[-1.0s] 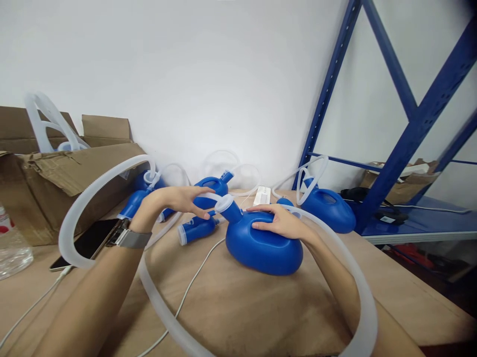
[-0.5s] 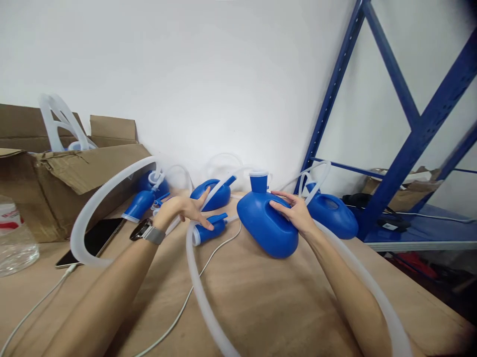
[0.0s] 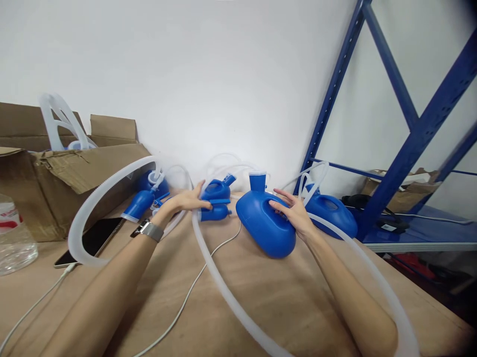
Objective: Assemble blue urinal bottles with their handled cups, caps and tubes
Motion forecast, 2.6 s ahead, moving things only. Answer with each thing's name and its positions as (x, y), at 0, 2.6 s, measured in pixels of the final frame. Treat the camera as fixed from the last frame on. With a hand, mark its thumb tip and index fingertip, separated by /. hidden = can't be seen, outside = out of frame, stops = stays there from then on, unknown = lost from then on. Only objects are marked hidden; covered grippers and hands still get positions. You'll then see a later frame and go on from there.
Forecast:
blue handled cup: (213, 211) (195, 212)
translucent corrugated tube: (250, 325) (243, 345)
left hand: (213, 206)/(205, 179) (201, 203)/(196, 180)
right hand: (269, 200)/(272, 190) (284, 206)/(276, 204)

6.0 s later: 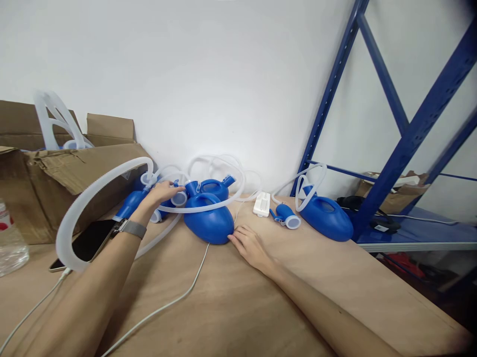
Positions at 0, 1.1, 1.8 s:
blue urinal bottle: (209, 219) (199, 220) (196, 211)
left hand: (187, 186)/(179, 184) (198, 231)/(213, 204) (188, 222)/(205, 198)
right hand: (228, 236)/(230, 245) (221, 252)/(217, 238) (226, 244)/(228, 240)

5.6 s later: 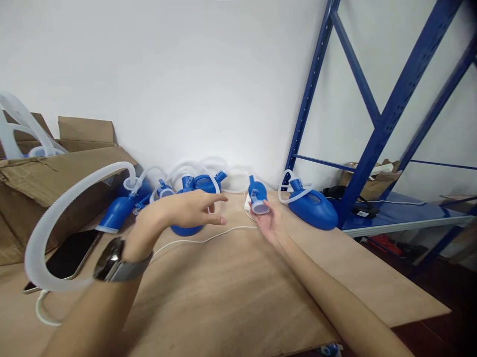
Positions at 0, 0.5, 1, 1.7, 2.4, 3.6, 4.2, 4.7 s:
blue handled cup: (258, 195) (242, 214) (242, 218) (244, 220) (252, 217) (261, 213) stops
translucent corrugated tube: (288, 188) (337, 194) (347, 194) (346, 191) (332, 188) (341, 187) (338, 189) (341, 185)
round translucent cap: (260, 208) (231, 227) (231, 231) (234, 232) (247, 228) hidden (236, 239) (236, 239)
white plastic ring: (260, 207) (232, 226) (232, 230) (235, 231) (247, 227) (253, 217) (249, 217) (250, 228)
left hand: (226, 221)/(227, 200) (238, 209)/(230, 212) (236, 218)/(228, 217) (241, 219)/(222, 220) (239, 210)/(232, 219) unknown
right hand: (262, 201)/(262, 197) (239, 217)/(238, 206) (244, 210)/(238, 206) (249, 205)/(245, 205) (258, 200)/(249, 203) (265, 203)/(262, 207) (268, 200)/(253, 201) (266, 196)/(263, 198)

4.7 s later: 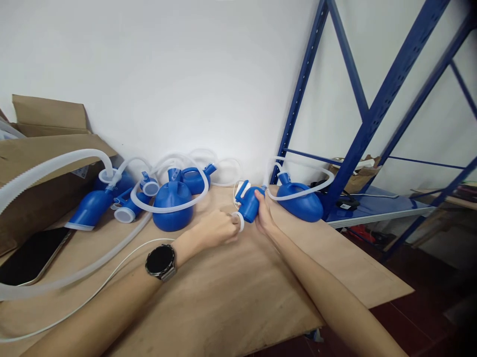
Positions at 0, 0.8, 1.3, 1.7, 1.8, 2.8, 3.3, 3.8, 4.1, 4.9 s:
blue handled cup: (250, 204) (216, 207) (218, 208) (213, 216) (211, 216) (190, 211) (194, 207) (191, 208) (182, 220) (194, 225)
translucent corrugated tube: (330, 178) (350, 190) (352, 193) (329, 183) (326, 181) (348, 180) (324, 180) (324, 182) (310, 181) (295, 202)
white plastic ring: (238, 222) (233, 256) stops
left hand: (233, 231)/(231, 233) (226, 211)/(221, 181) (224, 215)/(227, 184) (226, 209)/(222, 185) (223, 205)/(223, 188) (211, 190)/(212, 197) (217, 199)/(205, 192) (220, 205)/(207, 194) (206, 202)/(207, 205) (206, 218)/(204, 198)
right hand: (256, 190)/(253, 191) (242, 195)/(232, 204) (237, 197)/(243, 211) (238, 196)/(244, 209) (244, 193)/(249, 206) (235, 145)/(236, 169) (232, 144)/(240, 165) (233, 145)/(243, 164) (265, 135)/(268, 156) (294, 185)/(297, 182)

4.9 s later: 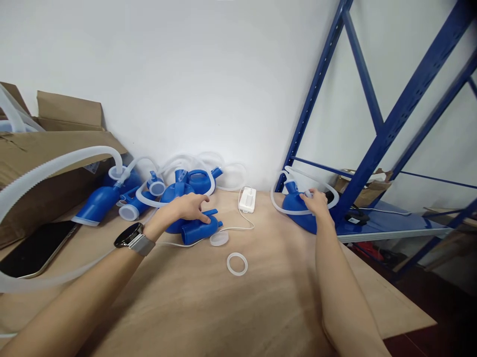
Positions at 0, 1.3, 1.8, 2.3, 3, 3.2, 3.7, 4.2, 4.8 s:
blue urinal bottle: (303, 211) (298, 239) (292, 250) (282, 253) (286, 239) stops
translucent corrugated tube: (302, 211) (287, 231) (290, 282) (277, 282) (291, 257) (284, 262) (280, 257) (284, 257) (278, 262)
white plastic ring: (290, 181) (276, 196) (272, 215) (245, 215) (252, 210) (252, 211) hidden hidden (250, 215)
left hand: (211, 222)/(209, 201) (214, 208)/(213, 197) (226, 211)/(232, 193) (239, 217)/(243, 194) (236, 204)/(243, 180) (238, 206)/(258, 199) (264, 207)/(263, 214) (254, 186)/(255, 198) (232, 213)/(237, 210)
right hand: (301, 194)/(305, 191) (276, 200)/(277, 198) (284, 221)/(260, 195) (255, 220)/(240, 199) (267, 197)/(263, 201) (256, 200)/(255, 204) (262, 205)/(258, 205) stops

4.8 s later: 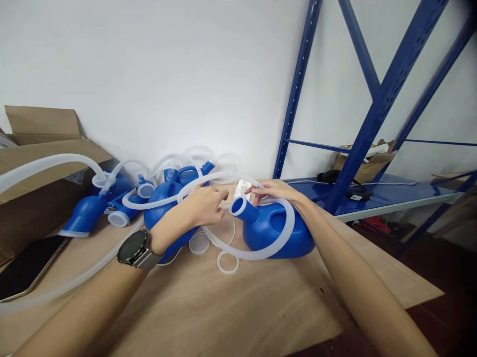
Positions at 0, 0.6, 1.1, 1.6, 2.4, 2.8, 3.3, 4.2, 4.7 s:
blue handled cup: (176, 247) (176, 247) (176, 247) (176, 247) (176, 247) (155, 245) (184, 226) (209, 227) (210, 228)
translucent corrugated tube: (259, 255) (252, 247) (258, 245) (253, 255) (236, 244) stops
white plastic ring: (238, 206) (239, 207) (243, 209) (207, 195) (163, 228) (133, 219) (148, 223) (184, 225) hidden
left hand: (220, 207)/(227, 202) (245, 221)/(234, 218) (247, 221)/(228, 214) (227, 203)/(210, 205) (166, 236)/(164, 241) (148, 215)/(139, 227) (154, 220)/(151, 222) (193, 194)/(195, 212) (201, 198)/(199, 183)
right hand: (249, 190)/(245, 194) (250, 190)/(245, 193) (250, 192)/(244, 195) (250, 192)/(243, 196) (281, 183)/(272, 163) (164, 256)/(158, 228) (190, 242)/(186, 210) (207, 247)/(207, 210) (203, 245)/(207, 215)

